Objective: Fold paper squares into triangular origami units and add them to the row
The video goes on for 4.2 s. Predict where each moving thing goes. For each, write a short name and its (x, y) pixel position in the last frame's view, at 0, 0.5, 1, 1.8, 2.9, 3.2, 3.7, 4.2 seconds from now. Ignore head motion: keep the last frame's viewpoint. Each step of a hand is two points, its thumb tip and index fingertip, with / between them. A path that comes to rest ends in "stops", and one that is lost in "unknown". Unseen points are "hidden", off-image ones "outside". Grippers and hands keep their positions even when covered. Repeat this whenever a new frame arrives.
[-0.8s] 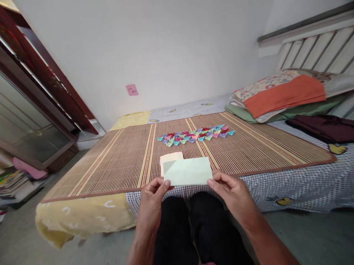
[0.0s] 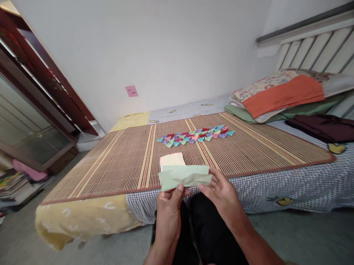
light green paper square: (185, 177) (181, 174) (188, 179) (188, 180) (195, 178) (196, 179) (196, 181) (196, 182)
left hand: (186, 184)/(184, 181) (175, 179)/(167, 172) (177, 183)/(176, 181) (176, 186)/(172, 194) (179, 181)/(179, 179) (181, 184)/(177, 183) (181, 182)/(180, 182) (180, 183)/(178, 184)
right hand: (198, 183)/(201, 168) (206, 177)/(209, 169) (203, 177)/(208, 186) (206, 177)/(212, 187) (215, 174)/(221, 179) (217, 174)/(221, 180) (215, 174)/(222, 178) (213, 173)/(212, 175)

